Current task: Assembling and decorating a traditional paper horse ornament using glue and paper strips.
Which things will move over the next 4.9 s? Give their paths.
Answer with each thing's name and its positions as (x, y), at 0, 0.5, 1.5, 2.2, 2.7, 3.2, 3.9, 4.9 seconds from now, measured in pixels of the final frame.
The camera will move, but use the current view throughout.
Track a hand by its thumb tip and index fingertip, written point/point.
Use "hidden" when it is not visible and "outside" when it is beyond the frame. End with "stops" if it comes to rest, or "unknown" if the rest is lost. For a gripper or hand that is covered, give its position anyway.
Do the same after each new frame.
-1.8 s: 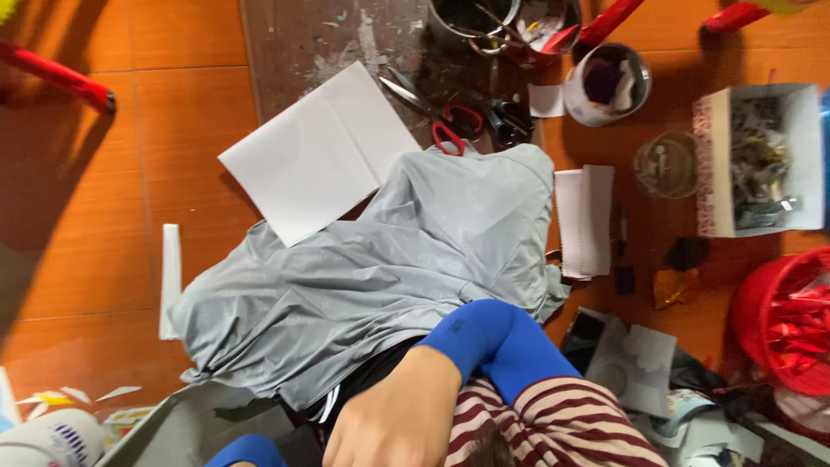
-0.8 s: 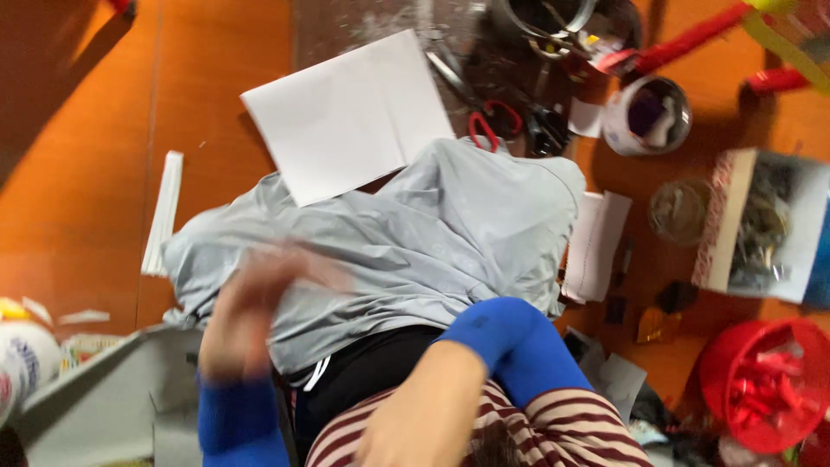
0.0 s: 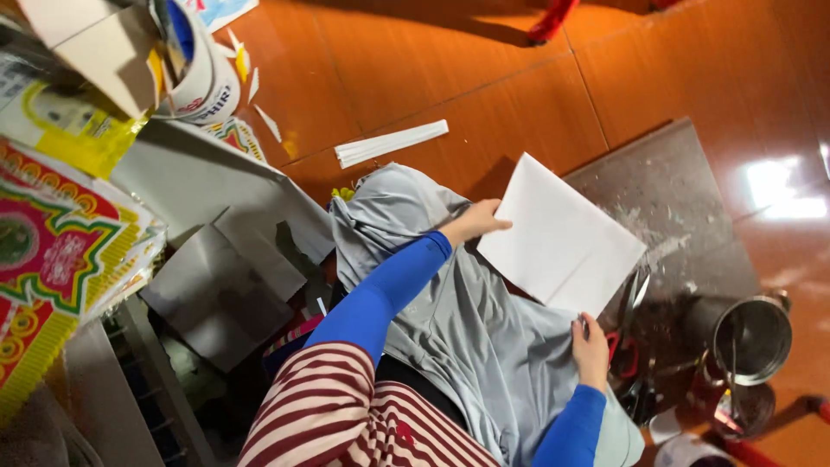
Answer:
large white paper sheet: (563, 237) (547, 193) (297, 7) stops
red decorated paper horse: (555, 18) (555, 18) (555, 18) (555, 18) (555, 18) (555, 18) outside outside
left hand: (510, 220)/(502, 204) (496, 193)/(508, 173) (474, 159)/(470, 147) (444, 217)/(436, 212) (455, 225)/(443, 220) (533, 133)/(532, 129) outside (504, 72)/(506, 33)
right hand: (573, 319)/(582, 309) (592, 319)/(596, 313) (567, 305)/(571, 299) (551, 305)/(551, 309) (549, 295)/(550, 294) (550, 215)/(550, 223) (573, 204)/(575, 213) (607, 79)/(659, 65)

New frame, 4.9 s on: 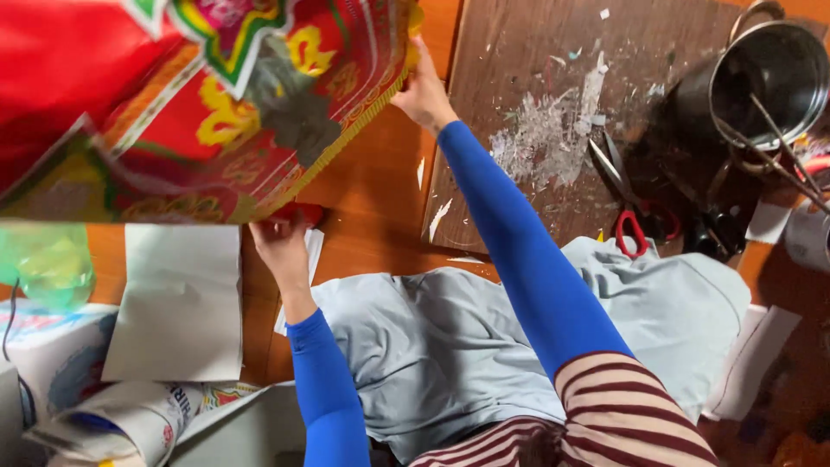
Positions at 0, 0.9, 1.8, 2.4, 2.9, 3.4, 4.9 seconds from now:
red decorated paper horse: (214, 104) (394, 105) (429, 71) (405, 87) stops
thin wooden glue stick: (785, 145) (785, 145) (785, 145) (760, 140) (732, 139) (789, 72) (743, 143)
left hand: (304, 218)/(271, 202) (375, 189)/(361, 174) (376, 191)/(359, 174) (393, 430)/(390, 387) outside outside (354, 279)/(352, 286)
right hand: (391, 93)/(409, 36) (533, 117)/(541, 102) (517, 129)/(525, 105) (717, 176)/(732, 171) (698, 186)/(697, 173) (719, 207)/(722, 173) (739, 151)/(762, 125)

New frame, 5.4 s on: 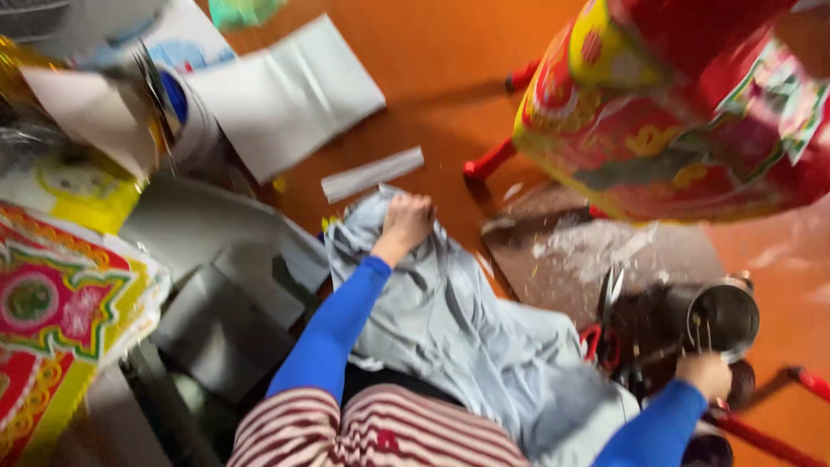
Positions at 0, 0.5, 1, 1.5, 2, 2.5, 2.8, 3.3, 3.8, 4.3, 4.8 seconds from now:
thin wooden glue stick: (708, 337) (712, 354) stops
bundle of white paper strips: (372, 174) (372, 174) (372, 174) (353, 190) (349, 187) (353, 192) (355, 191) (400, 199) stops
narrow white paper strip: hidden hidden hidden hidden hidden hidden hidden (353, 170) (382, 131) (405, 161) (430, 169)
left hand: (435, 209)/(426, 212) (438, 198)/(429, 200) (419, 162)/(419, 148) (410, 158)/(409, 154) (407, 159)/(408, 156) (406, 158)/(404, 156) (411, 162)/(410, 166) (378, 137)/(381, 136) (387, 108)/(386, 104) (407, 130)/(410, 126) (435, 130)/(434, 125)
right hand: (692, 357)/(700, 365) (518, 273)/(522, 270) (472, 265)/(473, 269) (468, 268)/(472, 297) (467, 265)/(470, 295) (467, 269)/(470, 298) (468, 267)/(472, 294) (464, 266)/(466, 293) (466, 267)/(467, 294) (465, 269)/(466, 296) (463, 273)/(464, 300)

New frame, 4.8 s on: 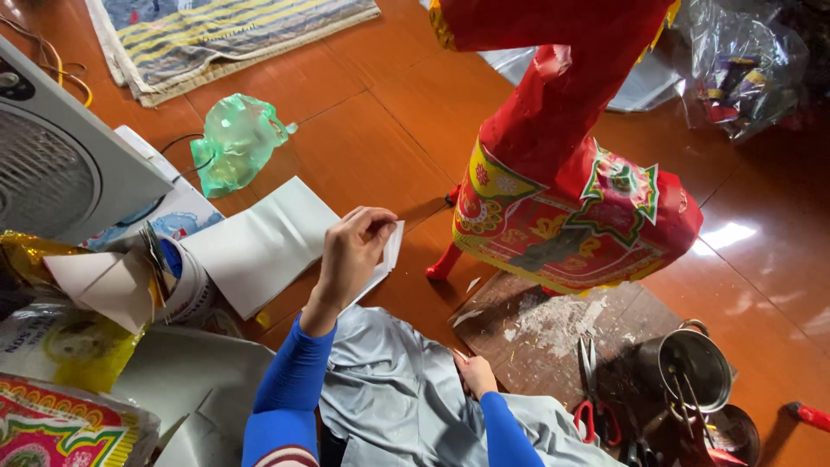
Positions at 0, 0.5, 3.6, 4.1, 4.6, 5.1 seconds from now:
narrow white paper strip: (392, 246) (450, 213) hidden hidden hidden hidden
left hand: (391, 218)/(390, 216) (459, 173)/(463, 165) (513, 132)/(517, 119) (459, 324)/(455, 322) (458, 323)/(445, 321) (458, 329)/(445, 331)
right hand: (453, 348)/(460, 376) (458, 341)/(465, 367) (504, 348)/(505, 344) (632, 426)/(628, 426) (665, 368)/(669, 365) (668, 359)/(670, 365)

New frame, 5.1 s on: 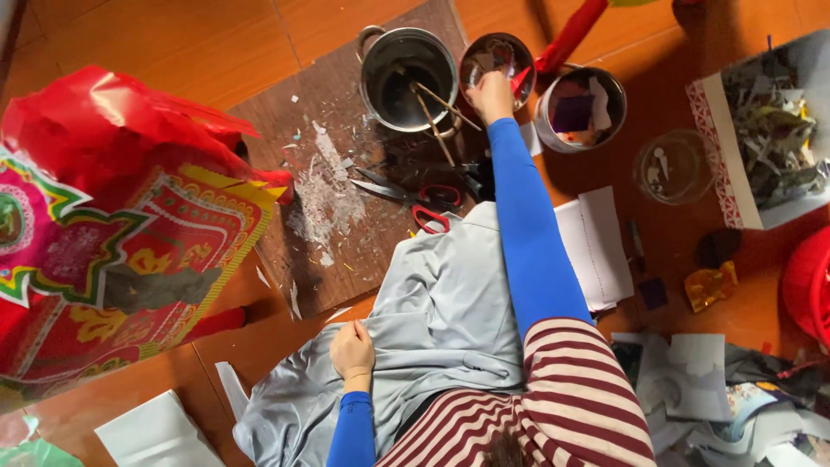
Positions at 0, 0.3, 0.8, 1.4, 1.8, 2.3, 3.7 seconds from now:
small paper decoration cutout: (479, 74) (479, 68) (407, 245) (408, 243) (371, 313) (377, 294) hidden
left hand: (358, 318)/(357, 330) (357, 320)/(357, 331) (365, 313)/(354, 305) (371, 314)/(367, 309) (370, 313)/(367, 307) (385, 299)/(381, 297) (287, 348)/(286, 352)
right hand: (470, 90)/(478, 89) (489, 82)/(491, 78) (411, 252)/(422, 253) (407, 246)/(417, 249) (526, 40)/(538, 22) (431, 196)/(418, 184) (415, 74)/(418, 73)

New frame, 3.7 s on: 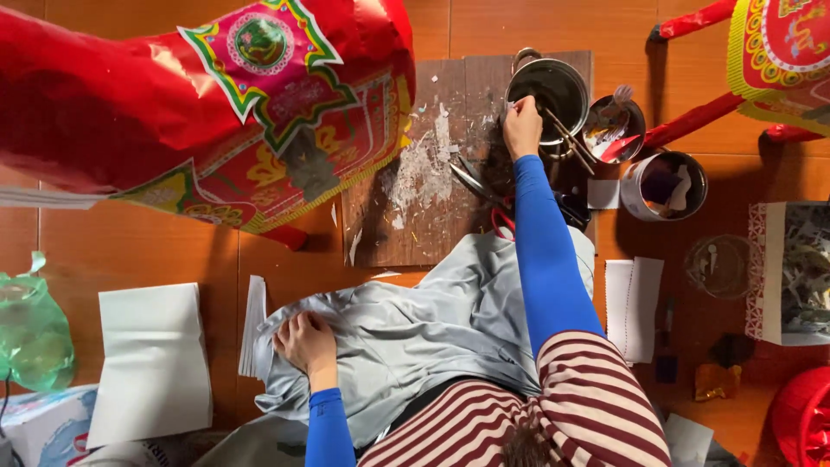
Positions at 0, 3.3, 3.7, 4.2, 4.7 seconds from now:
red decorated paper horse: (246, 117) (246, 117) (304, 100) (327, 81) (373, 100)
right hand: (516, 103)/(519, 104) (141, 144)/(144, 143) (429, 286)/(430, 281) (381, 249)/(378, 223) (406, 223)/(404, 203)

